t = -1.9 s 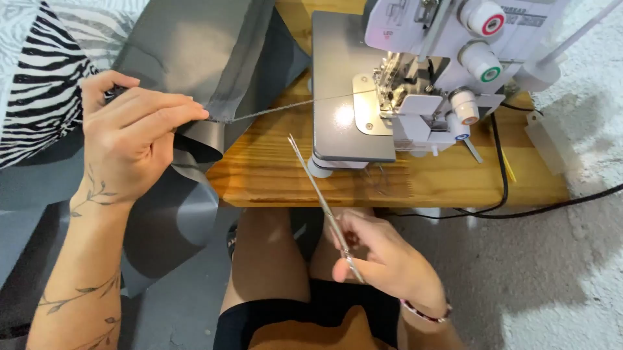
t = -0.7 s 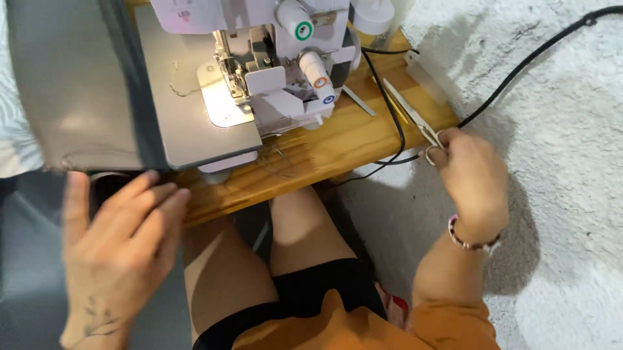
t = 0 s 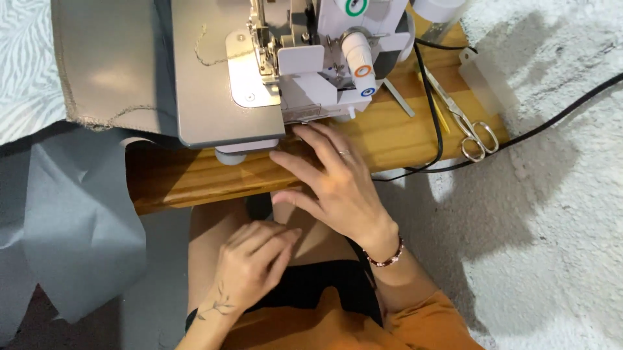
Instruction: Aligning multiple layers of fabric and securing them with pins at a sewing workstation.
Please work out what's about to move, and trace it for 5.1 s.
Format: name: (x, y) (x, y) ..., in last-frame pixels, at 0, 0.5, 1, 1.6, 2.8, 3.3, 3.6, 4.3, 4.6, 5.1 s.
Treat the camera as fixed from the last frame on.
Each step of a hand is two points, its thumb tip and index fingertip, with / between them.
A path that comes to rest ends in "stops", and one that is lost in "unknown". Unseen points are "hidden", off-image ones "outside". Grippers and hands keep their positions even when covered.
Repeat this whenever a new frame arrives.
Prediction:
small yellow brush: (436, 105) (436, 105) (436, 105) (436, 105) (436, 105) (436, 105) (436, 105) (409, 101) (407, 105) (446, 149)
left hand: (292, 240)/(297, 234) (312, 255)/(320, 249) (340, 245)/(337, 238) (363, 173)/(310, 124) (345, 237)/(354, 232) (343, 244)/(353, 238) (349, 247)/(357, 246) (353, 263)/(360, 261) (351, 266)/(358, 264) (344, 268)/(352, 266)
right hand: (272, 196)/(277, 153) (316, 172)/(308, 154) (438, 237)/(431, 227) (363, 222)/(372, 224) (383, 95)/(392, 79) (432, 115)/(433, 101) (421, 119)/(422, 102) (420, 111)/(414, 99) (416, 118)/(414, 106) (498, 175)/(489, 177)

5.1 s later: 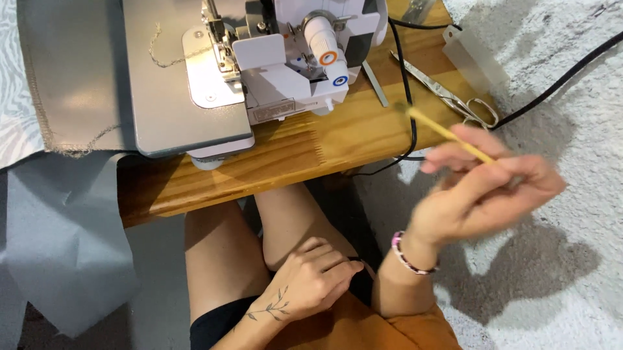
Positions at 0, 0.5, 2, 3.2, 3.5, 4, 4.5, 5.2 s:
small yellow brush: (453, 138) (297, 126) (295, 114) (318, 127) (351, 112) (398, 142) (483, 153) (472, 142)
left hand: (352, 269)/(360, 266) (336, 262)/(333, 265) (342, 276)/(338, 277) (340, 274)/(337, 276) (332, 244)/(328, 244) (290, 205)/(295, 190) (300, 206)/(305, 194) (309, 205)/(296, 183)
right hand: (511, 160)/(501, 163) (313, 139)/(307, 130) (310, 158)/(294, 150) (343, 154)/(329, 131) (383, 132)/(369, 109) (405, 173)/(386, 156) (547, 172)/(527, 161) (515, 149)/(525, 138)

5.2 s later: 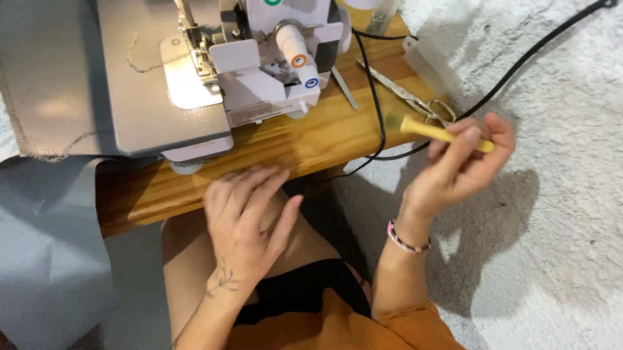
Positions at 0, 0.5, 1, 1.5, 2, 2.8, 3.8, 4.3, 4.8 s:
small yellow brush: (440, 134) (477, 174) (464, 154) (455, 162) (469, 162) (404, 99) hidden hidden (355, 109)
zebra-print and gray fabric piece: (47, 141) (47, 141) (47, 141) (47, 141) (47, 141) (47, 141) (47, 141) (47, 141) outside
left hand: (299, 194)/(286, 173) (379, 179)/(380, 182) (399, 190)/(399, 176) (397, 168)/(394, 177) (388, 182)/(387, 189) (382, 185)/(383, 175) outside/(115, 349) (77, 234)/outside (102, 173)/(68, 140)
right hand: (475, 132)/(482, 122) (523, 177)/(527, 162) (499, 158)/(502, 149) (494, 157)/(502, 140) (510, 158)/(519, 141) (406, 109)/(402, 101) (134, 248)/(138, 246) (153, 235)/(163, 244) (170, 236)/(172, 246)

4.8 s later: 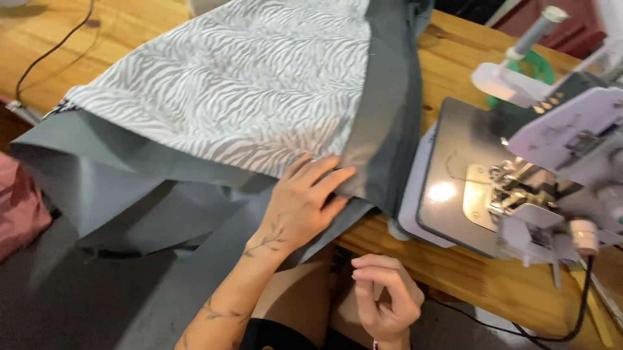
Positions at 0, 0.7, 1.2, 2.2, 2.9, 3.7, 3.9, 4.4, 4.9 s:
zebra-print and gray fabric piece: (258, 107) (275, 105) (275, 105) (275, 105) (302, 115) (302, 88) (298, 101) (290, 94) (300, 88)
left hand: (344, 195)/(353, 171) (264, 224)/(266, 215) (205, 123)/(215, 135) (308, 6)/(318, 7) (397, 12)/outside outside outside outside (433, 38)/(442, 36)
right hand: (365, 269)/(355, 275) (331, 265)/(321, 272) (181, 52)/(177, 93) outside (428, 1)/outside outside outside outside outside

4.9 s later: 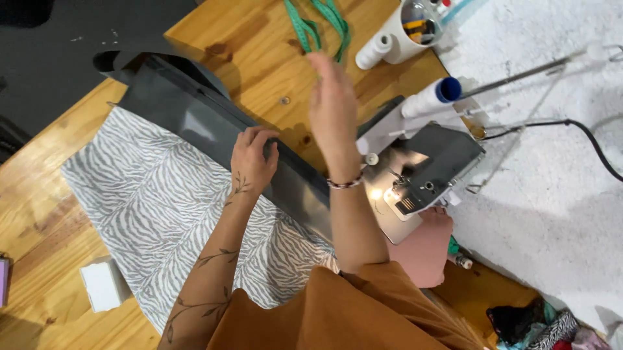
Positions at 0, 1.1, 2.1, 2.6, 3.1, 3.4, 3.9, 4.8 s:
small thread bobbin: (284, 100) (284, 100) (284, 100) (287, 136) (292, 202) (243, 299) outside outside
left hand: (272, 143)/(276, 135) (294, 222)/(296, 214) (262, 205)/(262, 206) (279, 105)/(281, 104) (297, 244)/(290, 228) outside outside outside
right hand: (319, 81)/(309, 59) (293, 203)/(288, 170) (263, 220)/(264, 208) (291, 221)/(294, 199) (303, 279)/(323, 247) outside outside outside

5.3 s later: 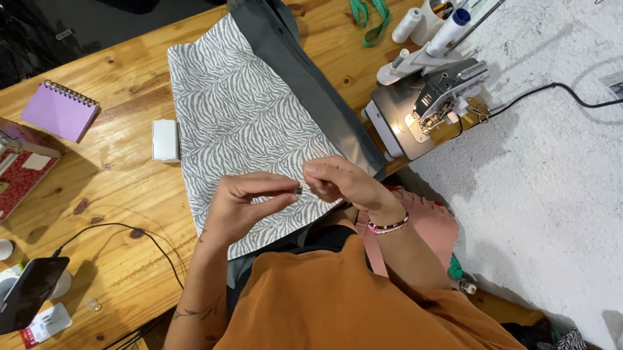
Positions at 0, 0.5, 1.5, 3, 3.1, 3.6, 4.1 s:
small thread bobbin: (298, 191) (292, 183) (298, 172) (297, 166) (302, 174) (306, 175) (311, 172)
left hand: (295, 196)/(297, 179) (289, 189)/(289, 174) (296, 175)/(298, 163) (298, 172)/(298, 161) (301, 176)/(301, 166) (305, 179)/(305, 167) (312, 175)/(311, 165)
right hand: (306, 167)/(318, 190) (298, 159)/(301, 182) (302, 168)/(305, 193) (304, 180)/(309, 196) (309, 174)/(311, 185) (310, 169)/(316, 184) (316, 157)/(321, 175)

